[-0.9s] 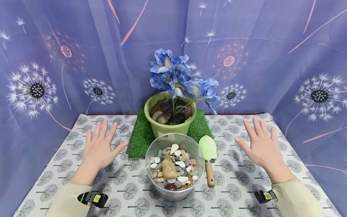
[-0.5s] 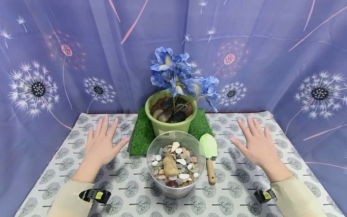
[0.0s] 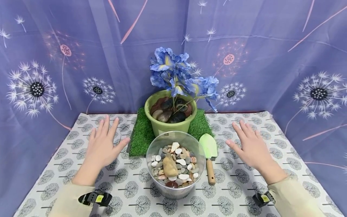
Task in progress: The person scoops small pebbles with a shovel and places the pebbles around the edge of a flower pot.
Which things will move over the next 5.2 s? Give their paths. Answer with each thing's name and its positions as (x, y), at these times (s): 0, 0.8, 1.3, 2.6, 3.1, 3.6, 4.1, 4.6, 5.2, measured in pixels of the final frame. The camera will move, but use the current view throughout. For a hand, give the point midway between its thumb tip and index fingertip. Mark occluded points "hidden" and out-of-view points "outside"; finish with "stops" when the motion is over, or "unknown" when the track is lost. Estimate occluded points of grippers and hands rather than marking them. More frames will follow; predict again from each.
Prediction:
green trowel with wooden handle: (209, 155) (209, 155) (209, 155) (209, 155) (211, 155) (216, 154) (221, 151) (225, 146) (218, 146)
left hand: (124, 127) (133, 133) (144, 139) (159, 149) (160, 147) (156, 144) (154, 143) stops
right hand: (232, 132) (225, 146) (217, 158) (211, 169) (214, 161) (221, 161) (227, 159) (235, 154) (231, 150)

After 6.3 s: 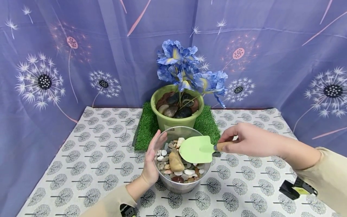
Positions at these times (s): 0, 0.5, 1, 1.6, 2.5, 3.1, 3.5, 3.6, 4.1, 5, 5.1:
green trowel with wooden handle: (210, 148) (208, 152) (206, 152) (199, 153) (187, 157) (190, 157) (195, 154) (196, 152) (200, 143) (200, 125) (200, 123)
large tan stone: (176, 162) (176, 162) (172, 163) (172, 163) (164, 163) (165, 160) (169, 154) (170, 151) (175, 139) (177, 117) (177, 115)
right hand: (220, 150) (218, 152) (217, 152) (209, 154) (201, 156) (204, 157) (210, 154) (211, 152) (215, 143) (213, 128) (212, 126)

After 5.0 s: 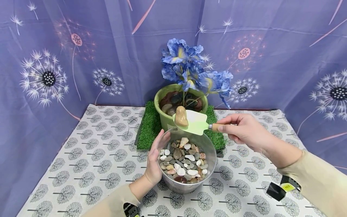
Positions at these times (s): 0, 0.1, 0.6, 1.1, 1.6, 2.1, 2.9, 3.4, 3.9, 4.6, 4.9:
green trowel with wooden handle: (204, 125) (204, 124) (201, 119) (195, 118) (189, 116) (188, 117) (183, 113) (180, 111) (181, 106) (185, 112) (189, 116)
large tan stone: (182, 117) (181, 115) (179, 109) (174, 107) (171, 106) (169, 107) (167, 103) (164, 101) stops
right hand: (217, 128) (216, 126) (211, 122) (204, 122) (197, 120) (196, 121) (191, 115) (189, 112) (193, 107) (196, 114) (201, 120)

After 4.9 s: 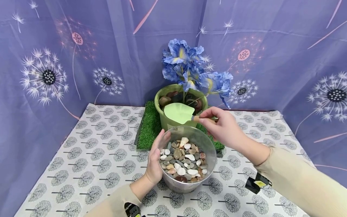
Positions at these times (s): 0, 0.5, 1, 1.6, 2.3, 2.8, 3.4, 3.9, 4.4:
green trowel with wooden handle: (189, 116) (194, 121) (195, 122) (197, 124) (206, 136) (208, 138) stops
right hand: (202, 120) (204, 125) (208, 124) (212, 126) (220, 131) (220, 134) (219, 137) (216, 137) (219, 137)

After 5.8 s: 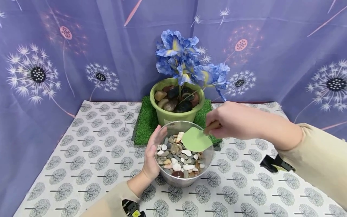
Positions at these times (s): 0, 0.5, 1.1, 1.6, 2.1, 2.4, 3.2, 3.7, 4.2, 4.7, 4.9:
green trowel with wooden handle: (203, 135) (204, 139) (199, 145) (194, 149) (196, 153) (198, 149) (201, 140) (202, 131) (207, 118) (214, 109) (218, 106)
scoop of small white and gray pebbles: hidden (182, 157) (181, 157) (177, 160) (176, 165) (175, 160) (176, 145) (179, 132) (186, 114) (193, 105) (197, 102)
right hand: (212, 133) (215, 135) (212, 139) (207, 144) (211, 146) (213, 143) (217, 134) (218, 127) (225, 117) (232, 109) (234, 106)

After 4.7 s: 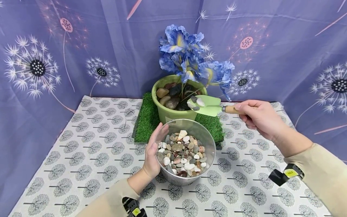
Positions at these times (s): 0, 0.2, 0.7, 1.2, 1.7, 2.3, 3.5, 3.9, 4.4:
green trowel with wooden handle: (218, 108) (221, 105) (224, 98) (225, 95) (225, 91) (225, 94) (224, 108) (217, 114) (211, 121)
scoop of small white and gray pebbles: (197, 103) (201, 100) (207, 95) (205, 93) (192, 97) stops
right hand: (236, 109) (239, 106) (244, 97) (242, 93) (243, 89) (245, 93) (243, 108) (237, 113) (230, 118)

